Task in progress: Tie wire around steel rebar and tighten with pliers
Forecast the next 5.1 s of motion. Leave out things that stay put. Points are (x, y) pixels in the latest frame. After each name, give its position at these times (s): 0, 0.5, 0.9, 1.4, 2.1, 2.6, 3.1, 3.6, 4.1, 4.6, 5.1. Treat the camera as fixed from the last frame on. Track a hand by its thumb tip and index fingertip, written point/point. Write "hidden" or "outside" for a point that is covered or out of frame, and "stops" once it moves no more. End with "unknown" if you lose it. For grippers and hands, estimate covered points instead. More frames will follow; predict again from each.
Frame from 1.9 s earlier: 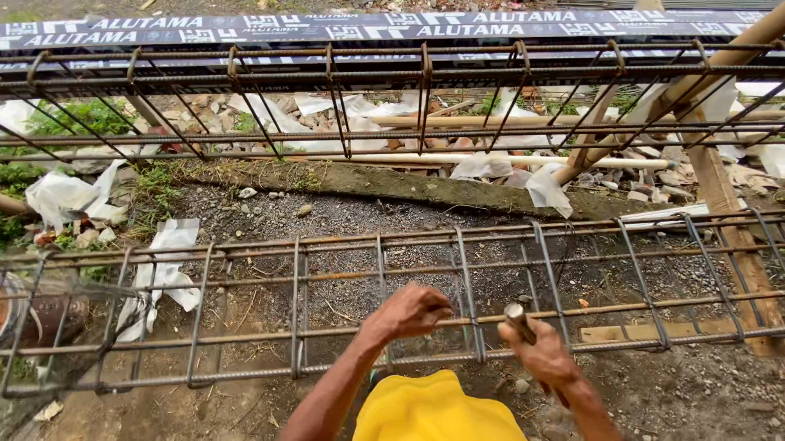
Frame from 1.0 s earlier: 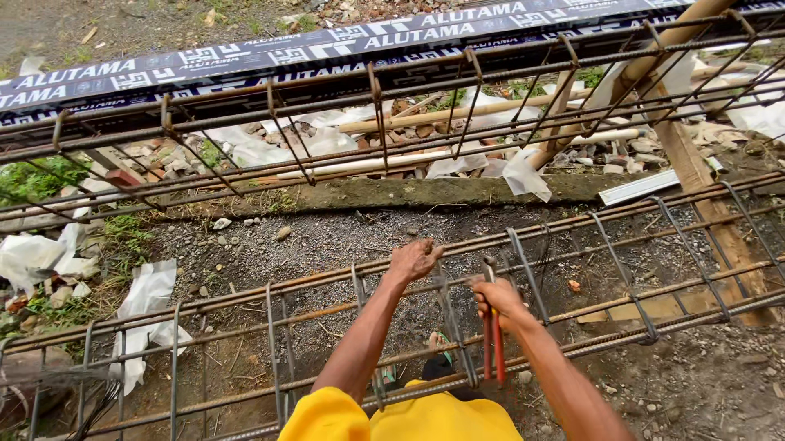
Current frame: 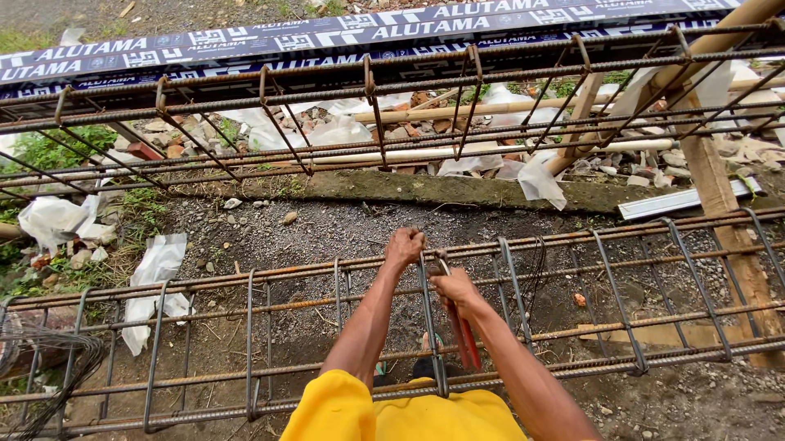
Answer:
red-handled pliers: (456, 312) (447, 296) (447, 291) (445, 290) (448, 292) (450, 291) (448, 295) (448, 286) (451, 284) (450, 269) (448, 263)
thin piece of tie wire: (422, 239) (424, 231) (420, 241) (418, 268) (409, 255) (419, 257) stops
left hand: (421, 238)/(425, 242) (416, 223)/(424, 230) (413, 232)/(419, 237) (403, 267)/(404, 268) (399, 251)/(401, 250) (407, 270)/(412, 262) (406, 266)/(411, 267) (408, 265)/(403, 275) (411, 254)/(411, 257) (422, 268)/(415, 262) (418, 265)/(417, 267)
right hand: (434, 284)/(433, 282) (430, 269)/(427, 266) (432, 268)/(430, 264) (425, 257)/(428, 261) (425, 262)/(431, 266) (434, 260)/(433, 266) (435, 267)/(431, 270) (427, 262)/(427, 268) (434, 266)/(433, 269) stops

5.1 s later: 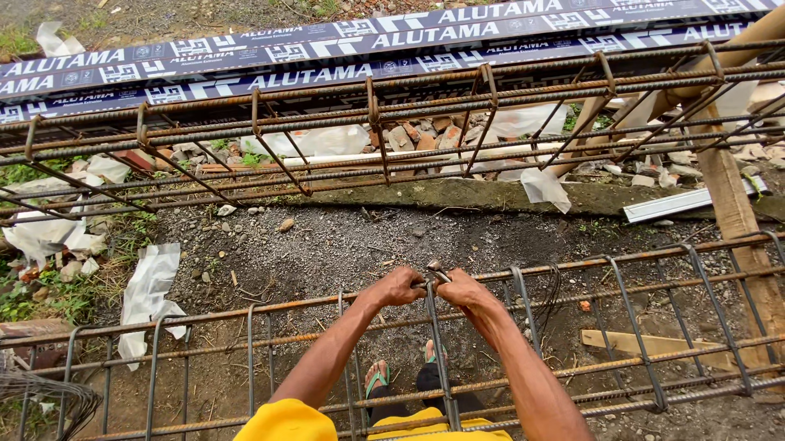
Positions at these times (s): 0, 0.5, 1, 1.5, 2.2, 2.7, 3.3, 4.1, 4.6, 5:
red-handled pliers: (456, 295) (453, 290) (454, 291) (454, 287) (441, 258) (439, 260) (460, 290) (501, 288) (497, 242) (468, 230)
left hand: (423, 293)/(422, 294) (426, 293)/(415, 292) (417, 292)/(413, 294) (430, 286)/(428, 282) (435, 279)/(425, 295) (431, 279)/(430, 284) (425, 260)/(430, 263) (432, 275)/(429, 271) (423, 275)/(429, 262) (423, 278)/(431, 262)
right hand: (443, 294)/(442, 296) (443, 293)/(447, 295) (441, 294)/(442, 296) (445, 299)/(448, 300) (423, 266)/(431, 266) (434, 270)/(436, 272) (425, 284)/(425, 277) (488, 295)/(484, 271) (518, 251)/(507, 253) (483, 239)/(469, 237)

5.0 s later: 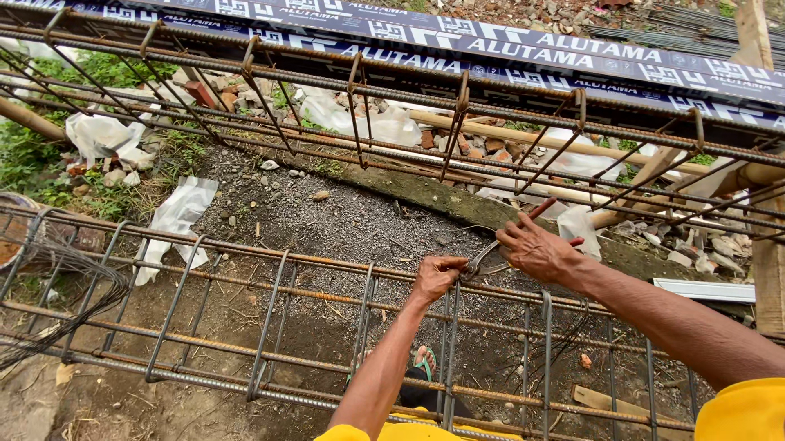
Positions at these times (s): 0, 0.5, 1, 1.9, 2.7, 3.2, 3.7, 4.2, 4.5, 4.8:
red-handled pliers: (513, 241) (507, 239) (502, 239) (512, 245) (508, 239) (495, 243) (506, 232) (513, 239) stops
left hand: (455, 274)/(467, 261) (459, 267)/(467, 250) (515, 264)/(514, 265) (529, 272)/(513, 271) (528, 253)/(524, 257) (508, 253)/(515, 244) (528, 251)/(517, 251) (538, 264)/(504, 247) (524, 259)/(510, 263) (534, 266)/(516, 267)
right hand: (525, 253)/(511, 248) (518, 241)/(513, 244) (518, 264)/(512, 248) (527, 252)/(525, 217) (518, 243)/(509, 227) (517, 228)/(512, 224) (545, 246)/(504, 229) (531, 244)/(508, 239) (527, 254)/(523, 244) (541, 231)/(524, 220)

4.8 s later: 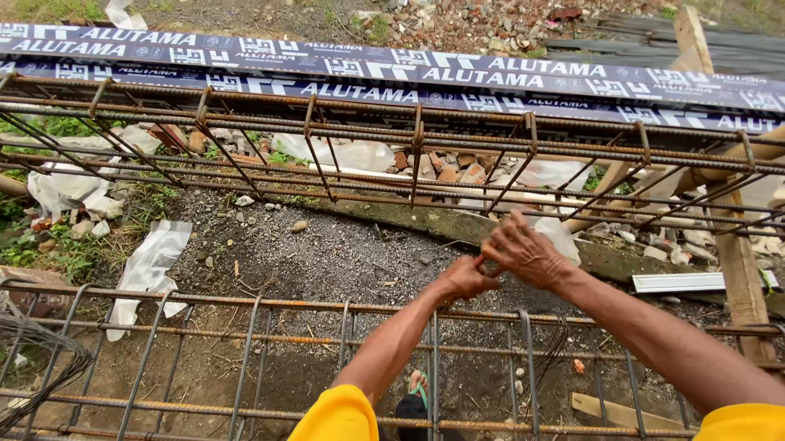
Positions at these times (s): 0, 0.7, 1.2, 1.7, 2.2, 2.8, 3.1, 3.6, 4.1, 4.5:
red-handled pliers: (486, 266) (491, 277) (524, 273) (472, 368) (445, 423) (607, 383) (579, 335) (571, 318) (585, 324) (561, 315)
left hand: (505, 289)/(488, 291) (498, 298)/(485, 298) (525, 293)/(515, 263) (372, 375)/(369, 352) (375, 414)/(368, 412) (378, 407)/(365, 411) stops
right hand: (508, 253)/(490, 244) (501, 281)/(508, 260) (537, 298)/(533, 264) (452, 393)/(445, 371) outside/(426, 418) (597, 370)/(591, 368) (566, 338)/(581, 326) (560, 327)/(562, 324) (576, 332)/(589, 317) (560, 325)/(557, 322)

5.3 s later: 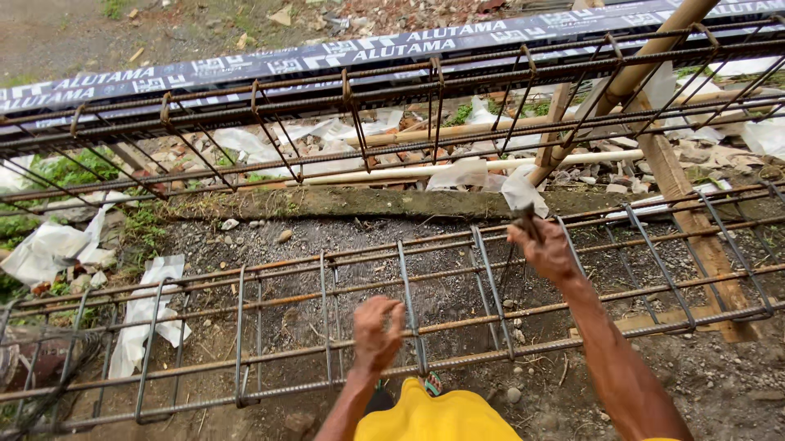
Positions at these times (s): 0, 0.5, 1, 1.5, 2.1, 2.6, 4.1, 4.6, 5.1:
red-handled pliers: (534, 229) (452, 359) (485, 360) (666, 289) (546, 210) (504, 189) (495, 216) (499, 226) (492, 223)
thin piece of tie wire: (509, 260) (401, 304) (388, 307) (441, 224) (450, 220) (428, 229) (432, 218) (453, 202) (456, 227)
left hand: (402, 309)/(401, 306) (375, 232)/(388, 232) (326, 271)/(336, 285) (270, 180)/(282, 190) (361, 234)/(376, 240) (355, 262)/(363, 263) (412, 216)/(421, 218) (450, 178)/(454, 186) (458, 239)/(448, 250)
right hand: (515, 231)/(507, 235) (422, 356)/(434, 345) (492, 364)/(468, 341) (670, 292)/(674, 260) (541, 218)/(539, 219) (504, 195)/(504, 179) (481, 226)/(486, 223) (483, 228)/(491, 230) (486, 229)/(490, 236)

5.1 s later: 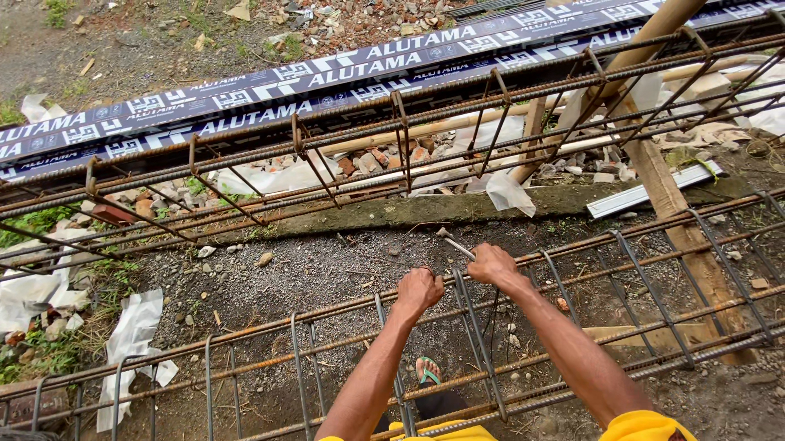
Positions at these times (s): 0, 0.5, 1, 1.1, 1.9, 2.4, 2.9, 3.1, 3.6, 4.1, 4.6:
red-handled pliers: (476, 258) (476, 249) (463, 264) (462, 263) (483, 273) (475, 260) (462, 269) (460, 263) (520, 312) (524, 225) (481, 231)
thin piece of tie wire: (438, 268) (448, 262) (451, 267) (451, 265) (456, 270) (454, 267) (454, 271) (452, 271) (460, 265) (454, 260) (455, 270)
left hand: (441, 283)/(431, 293) (446, 267)/(449, 278) (453, 251)/(454, 263) (455, 255)/(455, 266) (456, 269)/(454, 271) (452, 271)/(450, 275) (448, 284)/(454, 271) (460, 280)/(462, 272) (456, 257)/(458, 268) (453, 261)/(457, 260) (454, 263)/(457, 257)
right hand: (470, 266)/(474, 272) (473, 263)/(471, 266) (464, 271)/(463, 275) (464, 276)/(463, 279) (466, 260)/(469, 269) (462, 263)/(464, 270) (459, 275)/(460, 288) (452, 268)/(450, 273) (495, 305)/(500, 285) (545, 230)/(528, 231) (504, 235)/(490, 235)

